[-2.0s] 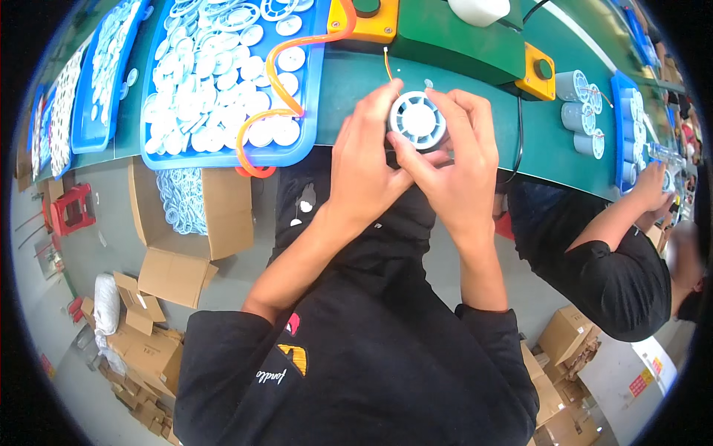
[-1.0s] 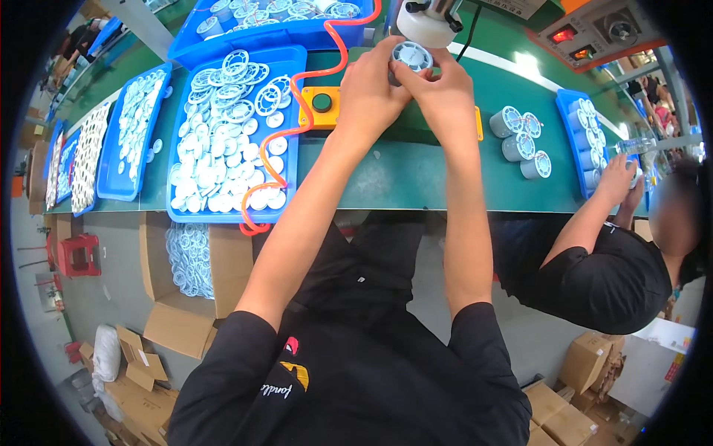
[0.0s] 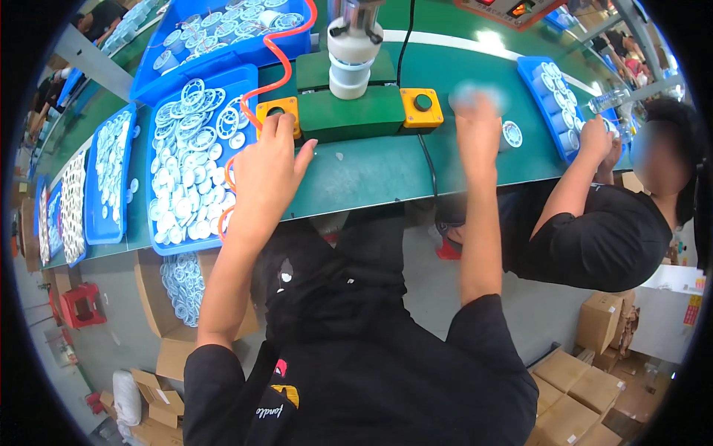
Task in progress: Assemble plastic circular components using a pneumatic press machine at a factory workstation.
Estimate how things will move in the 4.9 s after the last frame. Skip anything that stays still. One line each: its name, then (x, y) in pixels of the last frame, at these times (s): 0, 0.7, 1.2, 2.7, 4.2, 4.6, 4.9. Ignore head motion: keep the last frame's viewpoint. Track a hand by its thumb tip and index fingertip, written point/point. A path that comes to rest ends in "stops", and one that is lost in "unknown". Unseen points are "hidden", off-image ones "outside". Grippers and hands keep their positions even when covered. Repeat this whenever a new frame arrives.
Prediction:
light blue cylindrical housing: (470, 100) (359, 176) (337, 185) (337, 186) (332, 187) stops
light blue spoked ring: (227, 123) (227, 123) (227, 123) (227, 123) (388, 164) (385, 164) (333, 177)
left hand: (309, 141)/(284, 120) (363, 205)/(348, 140) (352, 199)/(308, 150) (351, 205)/(327, 169) (348, 205)/(323, 172) unknown
right hand: (466, 97)/(470, 96) (375, 201)/(365, 185) (337, 162)/(340, 160) (342, 180)/(339, 164) (380, 177)/(403, 153) (378, 182)/(398, 154) (339, 194)/(345, 155)

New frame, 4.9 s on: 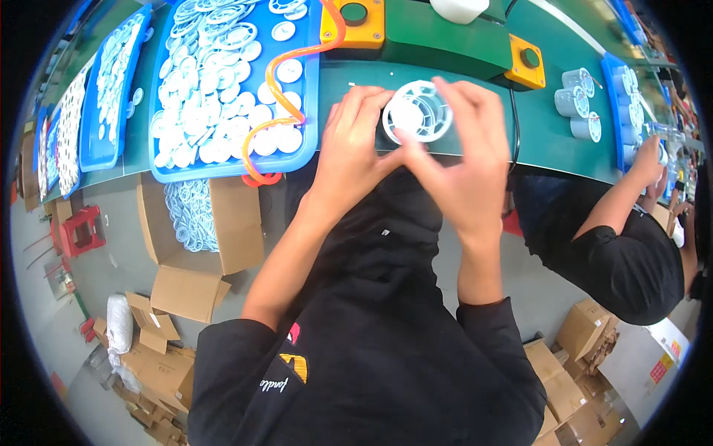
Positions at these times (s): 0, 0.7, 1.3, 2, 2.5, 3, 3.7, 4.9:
light blue cylindrical housing: (404, 120) (408, 124) (446, 98) outside outside stops
light blue cylindrical housing: (572, 103) (572, 103) (572, 103) (572, 103) (572, 103) (568, 102) (417, 106) (420, 93)
light blue spoked ring: (422, 111) (409, 122) (446, 97) outside outside stops
small white disc: (408, 117) (409, 122) (447, 97) outside outside stops
left hand: (411, 147)/(393, 99) (410, 147)/(395, 97) (447, 125)/(429, 65) outside (401, 85)/(374, 33) (431, 119)/(421, 71) (432, 147)/(425, 95) (419, 129)/(408, 92)
right hand: (415, 134)/(441, 88) (397, 144)/(423, 98) (423, 115)/(457, 74) outside (513, 70)/(529, 62) (563, 109)/(575, 107) (405, 125)/(436, 84) (286, 43)/(288, 30)

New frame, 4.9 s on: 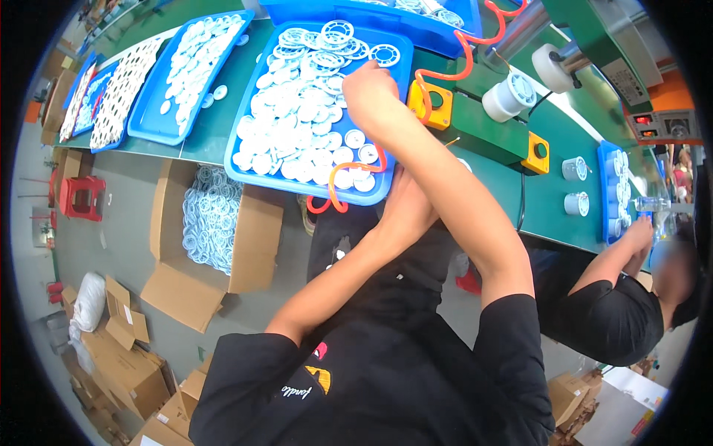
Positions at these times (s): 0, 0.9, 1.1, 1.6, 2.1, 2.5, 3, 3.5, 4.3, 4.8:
light blue cylindrical housing: (461, 167) (452, 177) (452, 178) (460, 179) (457, 181) (452, 178) (453, 180) (459, 174) (521, 90) (514, 93)
light blue spoked ring: (384, 55) (384, 55) (384, 55) (376, 52) (460, 180) (453, 176) (454, 178) (458, 173) (521, 86) (516, 89)
small white disc: hidden (462, 174) (456, 176) (462, 178) (458, 180) (455, 176) (456, 178) (459, 173) (523, 86) (517, 89)
left hand: (455, 194)/(453, 165) (451, 196)/(446, 160) (446, 200)/(442, 160) (455, 200)/(450, 160) (447, 199)/(446, 161) (443, 200)/(444, 162) (442, 200)/(443, 162) (465, 191)/(451, 150) (514, 99)/(511, 64) (504, 113)/(484, 64)
right hand: (363, 99)/(365, 89) (464, 171)/(462, 161) (468, 166)/(474, 153) (370, 60)/(379, 44) (450, 195)/(474, 161) (441, 192)/(460, 157) (445, 196)/(462, 161) (446, 189)/(462, 153) (504, 86)/(522, 76) (496, 90)/(512, 81)

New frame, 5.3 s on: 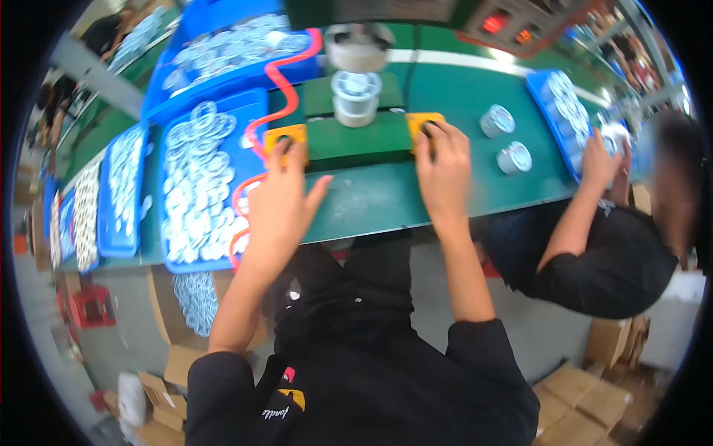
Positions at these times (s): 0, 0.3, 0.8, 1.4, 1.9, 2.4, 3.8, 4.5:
light blue cylindrical housing: (497, 122) (497, 122) (489, 119) (342, 208) (346, 206) (346, 205) hidden (342, 207)
light blue spoked ring: hidden hidden hidden hidden hidden hidden (214, 136) (342, 181)
left hand: (324, 179)/(297, 146) (315, 177)/(292, 147) (374, 251)/(369, 224) (347, 239)/(324, 200) (350, 224)/(332, 192) (363, 217)/(326, 187) (360, 222)/(326, 194) (350, 226)/(317, 195)
right hand: (423, 137)/(429, 130) (456, 121)/(461, 111) (481, 120)/(496, 103) (337, 223)/(349, 187) (353, 225)/(346, 193) (255, 219)/(248, 205) (214, 143)/(216, 131) (347, 209)/(351, 191)

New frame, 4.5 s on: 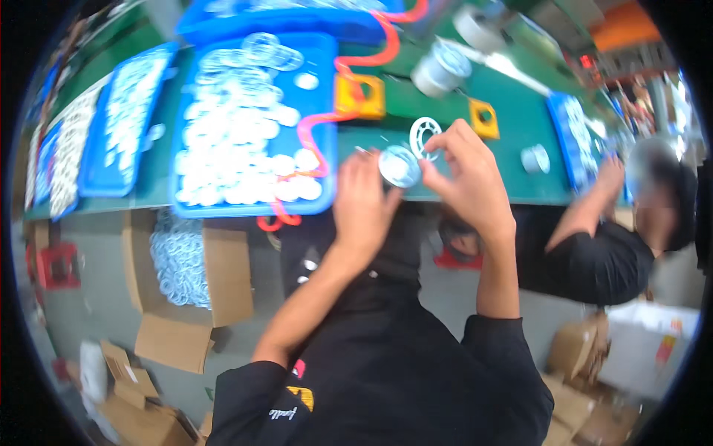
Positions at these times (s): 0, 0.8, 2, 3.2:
light blue spoked ring: (426, 138) (426, 161) (404, 162) (401, 164)
right hand: (424, 167)/(433, 150) (431, 174)/(442, 158) (396, 184)/(414, 147) (395, 181)/(413, 146)

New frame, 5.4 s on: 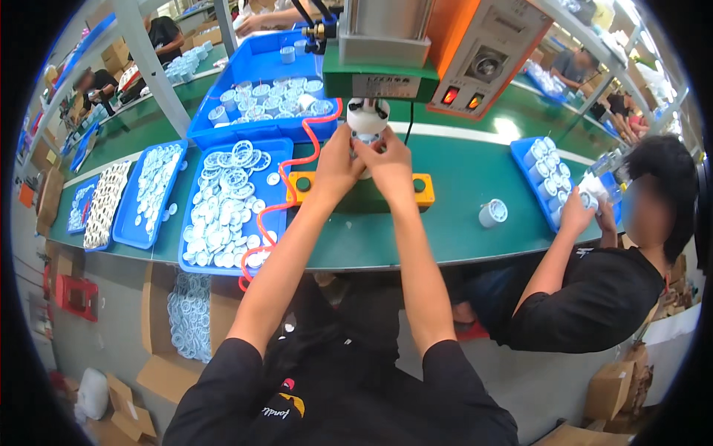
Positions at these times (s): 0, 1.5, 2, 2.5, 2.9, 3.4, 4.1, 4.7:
light blue cylindrical housing: (367, 139) (361, 149) stops
light blue cylindrical housing: (492, 213) (492, 213) (492, 213) (492, 213) (499, 215) (339, 237) (339, 234) (356, 230)
small white disc: hidden (273, 179) (273, 179) (273, 179) (273, 179) (273, 179) (273, 179) (253, 193)
left hand: (368, 152)/(357, 126) (335, 202)/(323, 174) (321, 218)/(310, 192) (324, 217)/(312, 200) (358, 292)/(357, 273) (359, 267)/(344, 228) (350, 248)/(330, 222) (360, 250)/(338, 221)
right hand: (354, 143)/(367, 126) (350, 152)/(366, 133) (394, 175)/(415, 159) (423, 190)/(425, 188) (487, 211)/(512, 208) (329, 246)/(345, 214) (350, 244)/(347, 216) (257, 198)/(252, 190)

